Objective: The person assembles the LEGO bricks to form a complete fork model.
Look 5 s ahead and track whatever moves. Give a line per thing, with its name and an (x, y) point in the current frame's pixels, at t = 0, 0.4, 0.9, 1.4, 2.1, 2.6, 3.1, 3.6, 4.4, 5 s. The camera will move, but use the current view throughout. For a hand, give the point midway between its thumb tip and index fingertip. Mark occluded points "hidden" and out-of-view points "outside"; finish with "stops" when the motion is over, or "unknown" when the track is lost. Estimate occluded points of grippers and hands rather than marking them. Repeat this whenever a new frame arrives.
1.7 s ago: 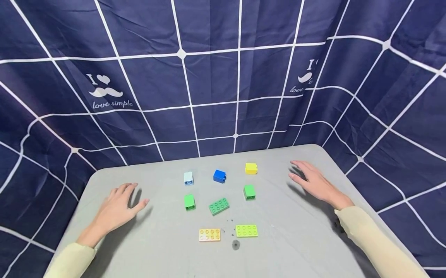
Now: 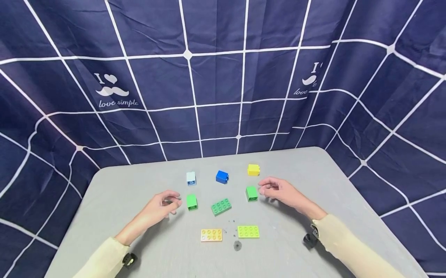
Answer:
green square LEGO brick: (192, 202) (192, 202) (192, 201) (192, 203) (192, 206) (191, 208) (179, 205) (169, 206) (153, 208) (153, 208)
left hand: (186, 201) (191, 200) (194, 203) (196, 203) (195, 207) (195, 211) (184, 208) (173, 209) (156, 211) (156, 210)
right hand: (267, 190) (264, 190) (260, 192) (258, 192) (259, 194) (259, 196) (258, 199) (259, 200) (259, 200) (260, 196)

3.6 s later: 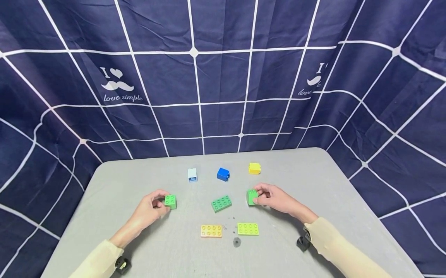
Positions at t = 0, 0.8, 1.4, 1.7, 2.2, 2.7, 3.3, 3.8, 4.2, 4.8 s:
green square LEGO brick: (171, 202) (155, 203) (154, 203) (156, 203) (156, 203) (156, 203) (156, 203) (156, 203) (156, 203) (156, 209)
green square LEGO brick: (252, 197) (252, 197) (252, 193) (251, 190) (236, 193) (216, 196) (197, 194) (183, 197) (172, 199) (157, 201)
left hand: (174, 205) (157, 206) stops
right hand: (260, 198) (259, 198) (260, 194) (259, 191) (244, 194) (224, 196) (204, 195) (190, 198) (179, 201) (164, 204)

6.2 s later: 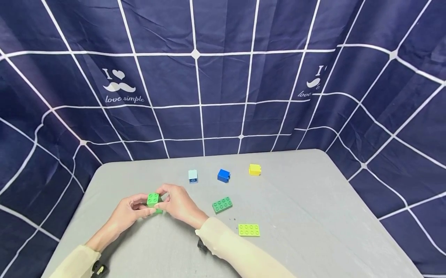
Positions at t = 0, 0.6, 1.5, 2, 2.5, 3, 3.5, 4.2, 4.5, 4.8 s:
left hand: (159, 206) (158, 206) (155, 209) (154, 219) (178, 225) (201, 232) (211, 231) (213, 236) stops
right hand: (160, 203) (160, 203) (171, 197) (180, 201) (200, 206) (227, 212) (242, 219) (257, 231) stops

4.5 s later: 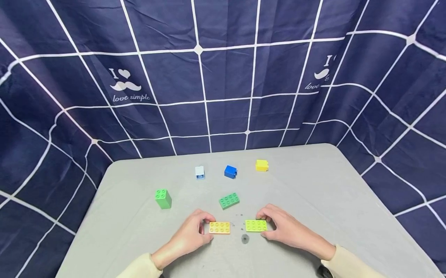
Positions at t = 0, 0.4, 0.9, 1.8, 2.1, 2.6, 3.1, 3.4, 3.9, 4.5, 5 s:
lime green flat LEGO plate: (256, 225) (254, 227) (248, 232) (241, 233) stops
right hand: (265, 229) (264, 230) (258, 234) (251, 236) (250, 237) (249, 237) (247, 231) (251, 219) (267, 195) (274, 173) (274, 165)

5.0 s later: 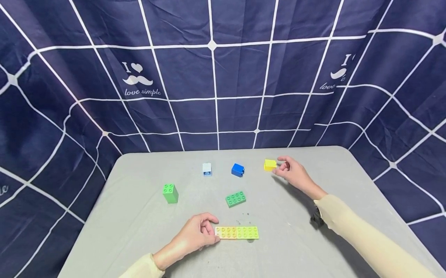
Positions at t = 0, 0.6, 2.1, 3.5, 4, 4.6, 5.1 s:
yellow square LEGO brick: (270, 165) (270, 165) (274, 168) (272, 187) (270, 195) (266, 207) (260, 219)
right hand: (283, 165) (281, 166) (284, 170) (281, 189) (278, 197) (274, 208) (269, 221)

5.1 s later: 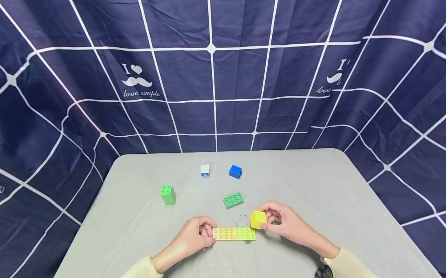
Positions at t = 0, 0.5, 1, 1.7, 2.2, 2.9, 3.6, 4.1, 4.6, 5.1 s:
yellow square LEGO brick: (258, 219) (254, 228) (252, 232) stops
right hand: (266, 222) (262, 232) (259, 236) (259, 237) (257, 238) (258, 238) (256, 233) (260, 219) (265, 203) (256, 190)

